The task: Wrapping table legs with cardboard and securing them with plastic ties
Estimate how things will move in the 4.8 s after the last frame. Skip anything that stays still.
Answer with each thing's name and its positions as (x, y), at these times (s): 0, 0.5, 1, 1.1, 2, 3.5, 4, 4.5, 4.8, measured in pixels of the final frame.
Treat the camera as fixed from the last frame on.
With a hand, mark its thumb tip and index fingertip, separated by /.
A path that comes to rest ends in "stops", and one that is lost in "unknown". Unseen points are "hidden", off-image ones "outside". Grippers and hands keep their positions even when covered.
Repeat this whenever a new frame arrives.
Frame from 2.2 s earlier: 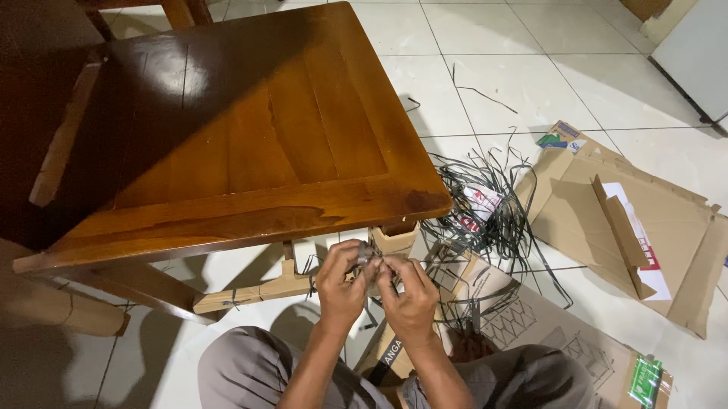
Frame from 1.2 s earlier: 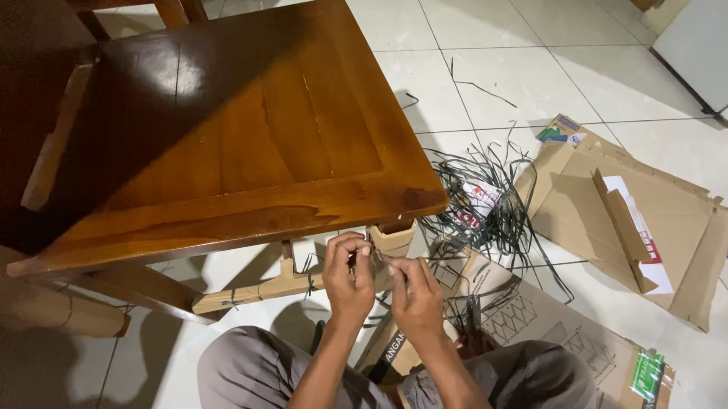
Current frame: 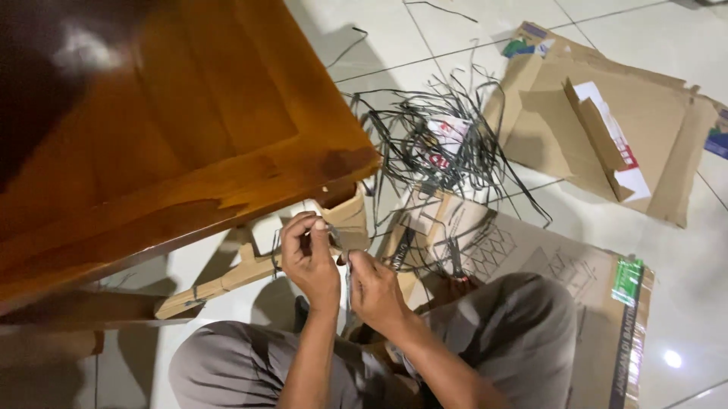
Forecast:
orange-handled scissors: (457, 267) (454, 267) (451, 257) (451, 254) (454, 257) (383, 294) (360, 285) stops
black plastic tie: (340, 248) (356, 251) (354, 260) (350, 262) (353, 274) (318, 268) (319, 269) (322, 267) (325, 269)
left hand: (319, 223)/(317, 222) (348, 262)/(343, 248) (365, 268)/(369, 271) (363, 273)/(365, 283) (351, 291)/(358, 280) (318, 281)/(322, 272) (318, 281)/(324, 276) (319, 282)/(327, 274) (324, 283)/(330, 271)
right hand: (357, 269)/(345, 266) (459, 284)/(466, 277) (451, 275)/(472, 241) (449, 267)/(471, 242) (469, 275)/(440, 260) (387, 308)/(375, 295) (362, 300)/(349, 285) stops

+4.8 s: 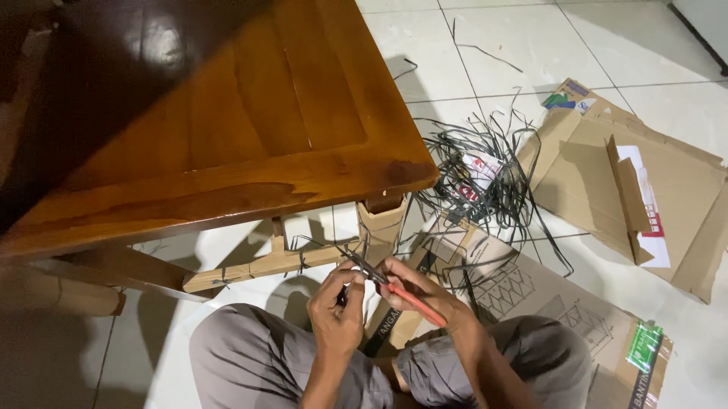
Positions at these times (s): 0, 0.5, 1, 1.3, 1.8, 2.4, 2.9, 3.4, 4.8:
black plastic tie: (358, 268) (357, 269) (350, 269) (351, 268) (354, 268) (355, 270) (350, 269) (347, 269) (345, 276)
left hand: (356, 281)/(362, 271) (354, 279)/(361, 277) (343, 285)/(353, 280) (344, 282)/(356, 282) (349, 282)/(355, 287) (351, 278)/(355, 288) (345, 277)/(354, 280) (341, 276)/(352, 281) (341, 281)/(350, 289)
right hand: (386, 302)/(377, 284) (383, 299)/(377, 283) (382, 295)/(382, 295) (383, 303)/(384, 296) (382, 302)/(387, 297) (374, 297)/(363, 283) (372, 299)/(372, 289) (383, 303)/(374, 292) (368, 304)/(361, 292)

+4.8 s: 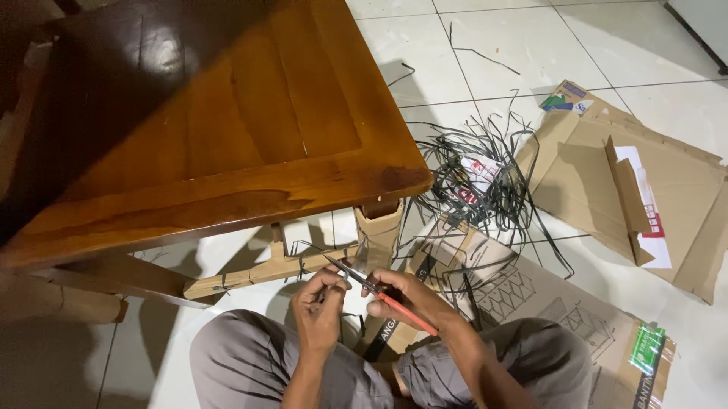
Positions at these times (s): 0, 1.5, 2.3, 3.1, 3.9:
orange-handled scissors: (383, 295) (462, 283) (473, 285) stops
black plastic tie: (342, 279) (401, 293) (433, 288) (491, 264) (410, 281)
left hand: (338, 285)/(347, 293) (401, 304)/(401, 300) (336, 291)/(338, 291) (397, 237)/(337, 214) (366, 243)/(358, 205)
right hand: (365, 308)/(358, 295) (459, 285)/(467, 262) (555, 276)/(553, 278) (510, 268)/(506, 271) (392, 200)/(393, 192)

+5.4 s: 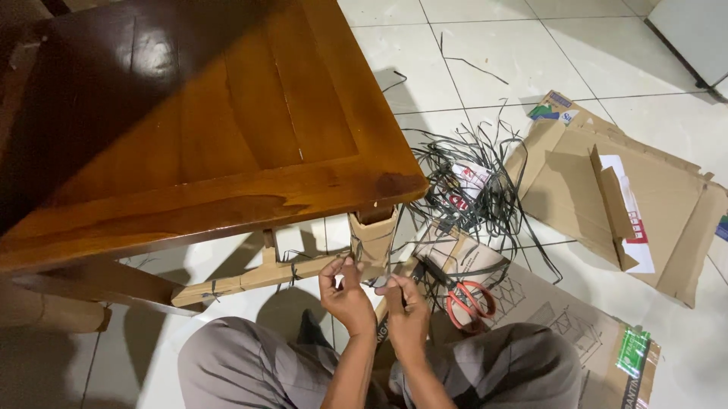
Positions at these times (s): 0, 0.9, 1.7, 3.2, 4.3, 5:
black plastic tie: (373, 281) (375, 289) (371, 286) (358, 273) (366, 279) (371, 284)
left hand: (347, 264)/(345, 264) (367, 277)/(361, 275) (372, 285)/(372, 285) (363, 280)/(363, 274) (360, 273)/(369, 272) (363, 281)/(357, 300)
right hand: (392, 283)/(384, 283) (383, 292)/(379, 291) (373, 299)/(373, 309) (367, 281)/(359, 270) (380, 297)/(372, 282) (381, 290)/(369, 278)

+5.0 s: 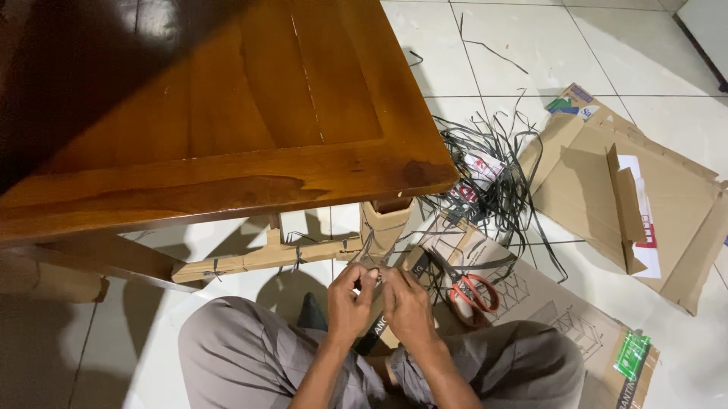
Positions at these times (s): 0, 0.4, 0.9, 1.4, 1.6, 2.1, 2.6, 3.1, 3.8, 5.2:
black plastic tie: (379, 274) (377, 272) (369, 263) (373, 261) (373, 261) (371, 266) (365, 267) (362, 264) (372, 267) (371, 267)
left hand: (371, 271)/(364, 290) (372, 271)/(368, 288) (358, 263)/(360, 268) (365, 265)/(365, 266) (365, 264)/(367, 266) (370, 275)/(371, 260) (343, 265)/(346, 269) (358, 268)/(370, 273) (346, 228)/(355, 227) (378, 267)/(382, 270)
right hand: (389, 281)/(377, 268) (385, 279)/(377, 271) (383, 274)/(376, 280) (383, 268)/(381, 271) (380, 266)/(384, 267) (381, 272)/(374, 269) (383, 273)/(383, 270) (372, 281)/(370, 278) (405, 198)/(408, 191) (372, 285)/(373, 267)

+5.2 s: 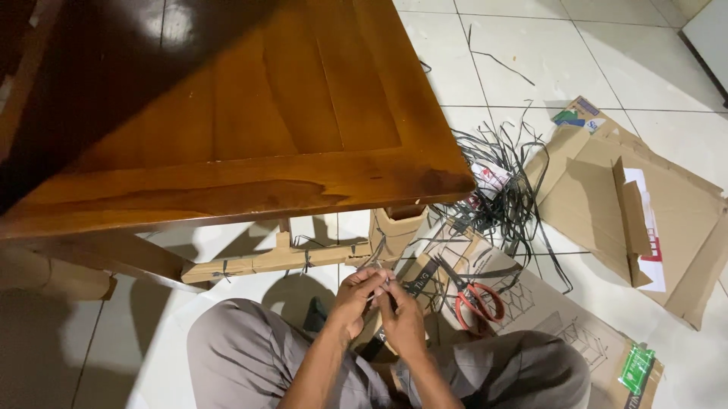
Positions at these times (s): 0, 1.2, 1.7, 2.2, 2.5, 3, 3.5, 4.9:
left hand: (385, 273)/(389, 276) (366, 269)/(366, 274) (366, 263)/(364, 264) (370, 268)/(368, 262) (373, 271)/(371, 260) (355, 258)/(356, 268) (365, 234)/(361, 247) (362, 230)/(358, 237)
right hand: (379, 291)/(380, 273) (378, 274)/(369, 268) (379, 273)/(375, 271) (384, 270)/(379, 266) (385, 271)/(380, 269) (391, 269)/(389, 272) (384, 281)/(386, 274) (379, 279)/(380, 284)

